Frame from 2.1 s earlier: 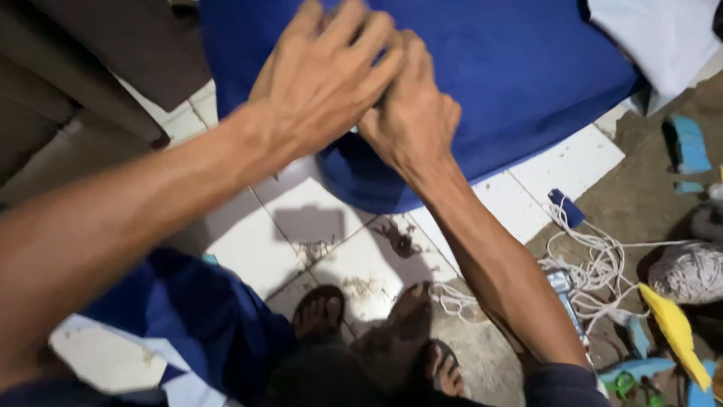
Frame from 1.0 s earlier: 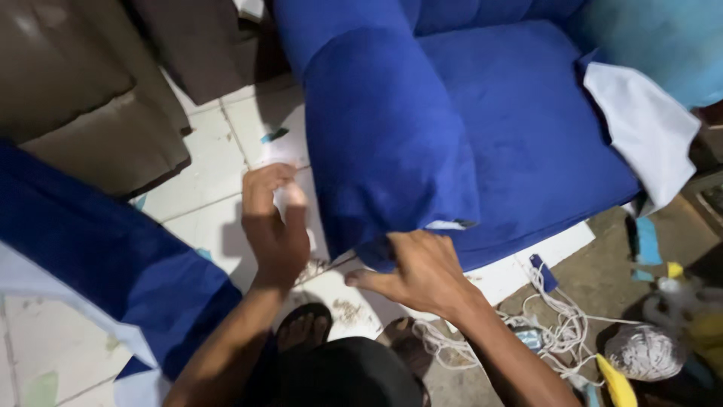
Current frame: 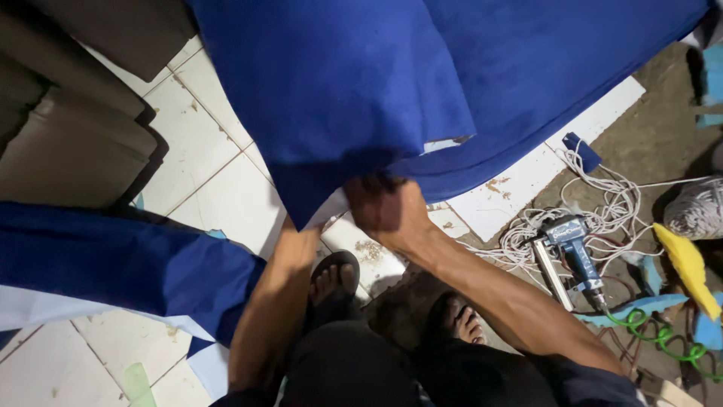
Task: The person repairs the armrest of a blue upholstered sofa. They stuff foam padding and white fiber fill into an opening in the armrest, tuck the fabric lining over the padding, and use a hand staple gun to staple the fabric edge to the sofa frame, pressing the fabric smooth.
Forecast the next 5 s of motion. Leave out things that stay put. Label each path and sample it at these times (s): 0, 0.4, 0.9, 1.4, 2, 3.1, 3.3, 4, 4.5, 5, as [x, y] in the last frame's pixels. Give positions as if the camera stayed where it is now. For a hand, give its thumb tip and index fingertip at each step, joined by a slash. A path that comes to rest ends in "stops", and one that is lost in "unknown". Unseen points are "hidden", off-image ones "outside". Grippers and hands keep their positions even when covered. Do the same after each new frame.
blue armrest fabric cover: [350, 113] [352, 128] [341, 131] [372, 127] [376, 98] stops
white fiber fill wad: hidden hidden hidden hidden hidden outside [692, 161] [722, 170] outside [507, 235]
left hand: [333, 144]/[336, 128] [340, 149]/[344, 137] [327, 204]/[329, 194] [321, 198]/[319, 164] [345, 227]/[347, 228] [566, 83]/[562, 35] unknown
right hand: [351, 186]/[347, 183] [395, 198]/[397, 182] [389, 181]/[388, 181] [499, 235]/[496, 236] [644, 293]/[670, 292] outside [712, 166]/outside unknown

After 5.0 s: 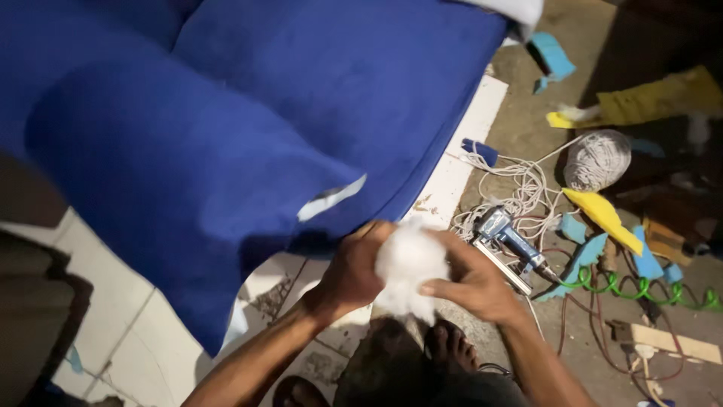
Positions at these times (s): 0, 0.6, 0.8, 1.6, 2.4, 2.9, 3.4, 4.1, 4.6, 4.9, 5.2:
blue armrest fabric cover: [232, 209] [232, 209] [232, 209] [227, 130] [250, 155] [281, 155] [271, 163] [265, 156] [250, 185] [251, 165] [235, 167]
white fiber fill wad: [409, 266] [402, 223] [363, 248] hidden [263, 234] hidden hidden hidden [289, 248] [291, 219] [271, 261]
white fiber clump with a yellow fleck: hidden [294, 337] [314, 330] stops
left hand: [383, 261]/[397, 235] [299, 374]/[298, 296] [282, 269]/[329, 229] [285, 202]/[251, 207] [243, 243]/[246, 177] [260, 195]/[254, 165] [289, 228]/[308, 169] [293, 170]/[283, 159] [220, 246]/[214, 218] [231, 239]/[219, 232] [211, 237]/[196, 229]
right hand: [432, 285]/[428, 240] [416, 221]/[416, 205] [374, 258]/[381, 224] [247, 229]/[238, 216] [297, 203]/[292, 178] [316, 197]/[311, 167] [328, 207]/[372, 157] [331, 220]/[358, 116] [333, 232]/[370, 210] [307, 205]/[304, 177] [278, 239]/[285, 216]

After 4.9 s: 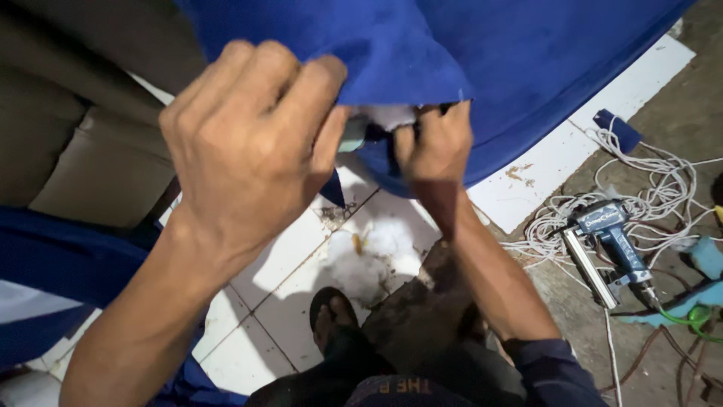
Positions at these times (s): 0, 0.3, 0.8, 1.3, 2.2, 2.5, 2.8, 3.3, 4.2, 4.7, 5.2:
blue armrest fabric cover: [361, 57] [344, 43] [360, 73] [362, 76] [356, 60] [359, 71] [367, 72] [369, 70] [359, 43] [359, 48] [376, 53]
white fiber fill wad: [390, 115] [362, 138] [339, 160] hidden hidden hidden hidden hidden hidden hidden hidden
left hand: [330, 97]/[322, 78] [312, 87]/[300, 68] [309, 121]/[311, 70] [313, 137]/[319, 104] [313, 62]/outside [332, 90]/[344, 21] [338, 102]/[361, 33] [348, 125]/[370, 45] [363, 123]/[379, 19] [362, 106]/[393, 39] [348, 119]/[376, 20]
right hand: [405, 116]/[414, 79] [369, 134]/[388, 102] [354, 136]/[349, 107] [361, 103]/[367, 68] [344, 107]/[352, 138] [370, 121]/[376, 115] [359, 155]/[354, 146] [343, 165]/[337, 167] [373, 85]/[375, 112] [365, 105]/[359, 124] [355, 105]/[353, 116]

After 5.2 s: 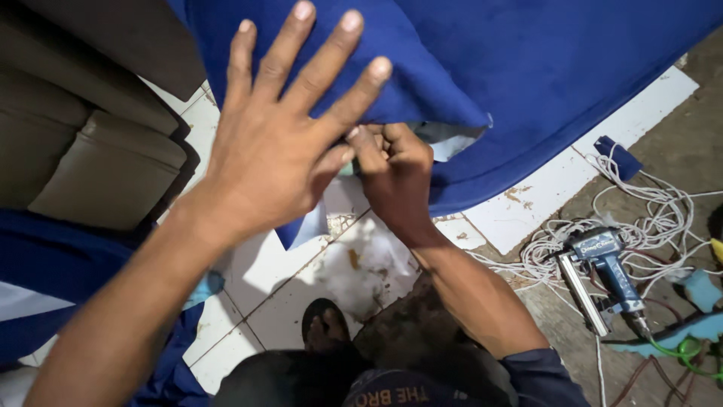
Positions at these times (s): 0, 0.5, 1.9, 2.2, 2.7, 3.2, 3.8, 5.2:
blue armrest fabric cover: [378, 85] [362, 78] [357, 92] [364, 79] [368, 90] [365, 86] [365, 81] [368, 94]
blue pneumatic staple gun: [599, 269] [599, 269] [595, 280] [588, 277] [439, 239] [383, 198] [387, 231] [509, 295]
left hand: [348, 147]/[379, 60] [336, 141]/[326, 46] [302, 153]/[293, 52] [315, 145]/[330, 36] [319, 144]/[330, 45] [323, 128]/[341, 44] [321, 134]/[337, 44] [343, 106]/[358, 51]
right hand: [356, 130]/[354, 140] [354, 132]/[353, 142] [585, 295]/[626, 287] [588, 298]/[605, 276] [429, 277]/[440, 253] [376, 239]/[380, 226] [386, 271]/[385, 245] [356, 141]/[361, 168]

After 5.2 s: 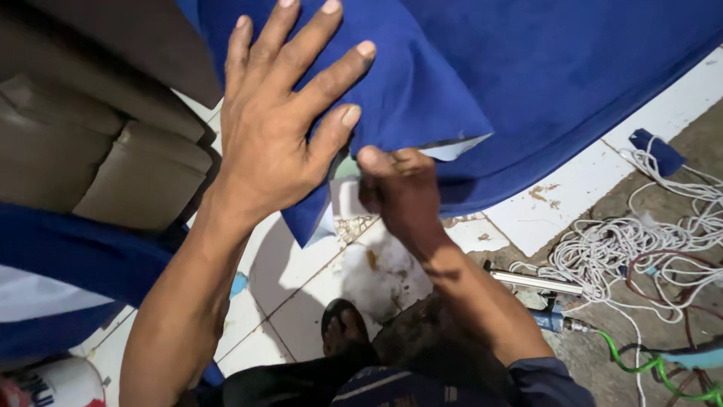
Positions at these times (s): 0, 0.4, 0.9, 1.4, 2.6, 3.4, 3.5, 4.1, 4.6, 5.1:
blue armrest fabric cover: [378, 96] [376, 98] [376, 102] [377, 94] [379, 92] [383, 90] [382, 90] [375, 85] [376, 81] [371, 90]
blue pneumatic staple gun: [537, 305] [537, 305] [537, 305] [537, 305] [519, 306] [419, 206] [409, 203] [379, 243] [541, 315] [541, 315]
left hand: [352, 109]/[365, 55] [337, 106]/[358, 50] [349, 125]/[370, 94] [352, 135]/[351, 45] [347, 128]/[332, 48] [344, 128]/[340, 64] [343, 128]/[340, 64] [346, 131]/[329, 55] [327, 98]/[340, 46] [327, 100]/[340, 44]
right hand: [368, 144]/[374, 171] [360, 155]/[366, 177] [362, 160]/[363, 172] [354, 137]/[353, 165] [509, 315]/[499, 283] [397, 237]/[390, 230] [392, 229]/[382, 218] [395, 279]/[398, 244] [398, 264]/[396, 236] [381, 138]/[384, 171]

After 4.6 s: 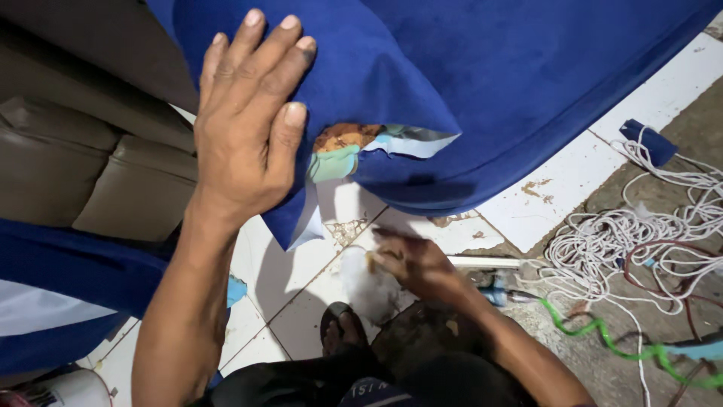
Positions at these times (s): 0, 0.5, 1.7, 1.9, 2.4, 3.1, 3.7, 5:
blue armrest fabric cover: [345, 81] [345, 91] [355, 98] [355, 97] [347, 80] [347, 90] [352, 88] [344, 90]
blue pneumatic staple gun: [480, 285] [480, 285] [480, 285] [480, 285] [480, 285] [521, 304] [433, 203] [477, 295]
left hand: [297, 100]/[307, 49] [298, 102]/[307, 47] [338, 127]/[327, 64] [334, 127]/[302, 45] [337, 126]/[321, 40] [350, 129]/[344, 44] [348, 134]/[344, 48] [332, 154]/[337, 67]
right hand: [391, 263]/[389, 235] [361, 138]/[367, 170] [335, 131]/[335, 167] [343, 172]/[341, 184] [372, 199]/[371, 190] [506, 326]/[503, 276] [413, 243]/[408, 230] [392, 260]/[388, 246]

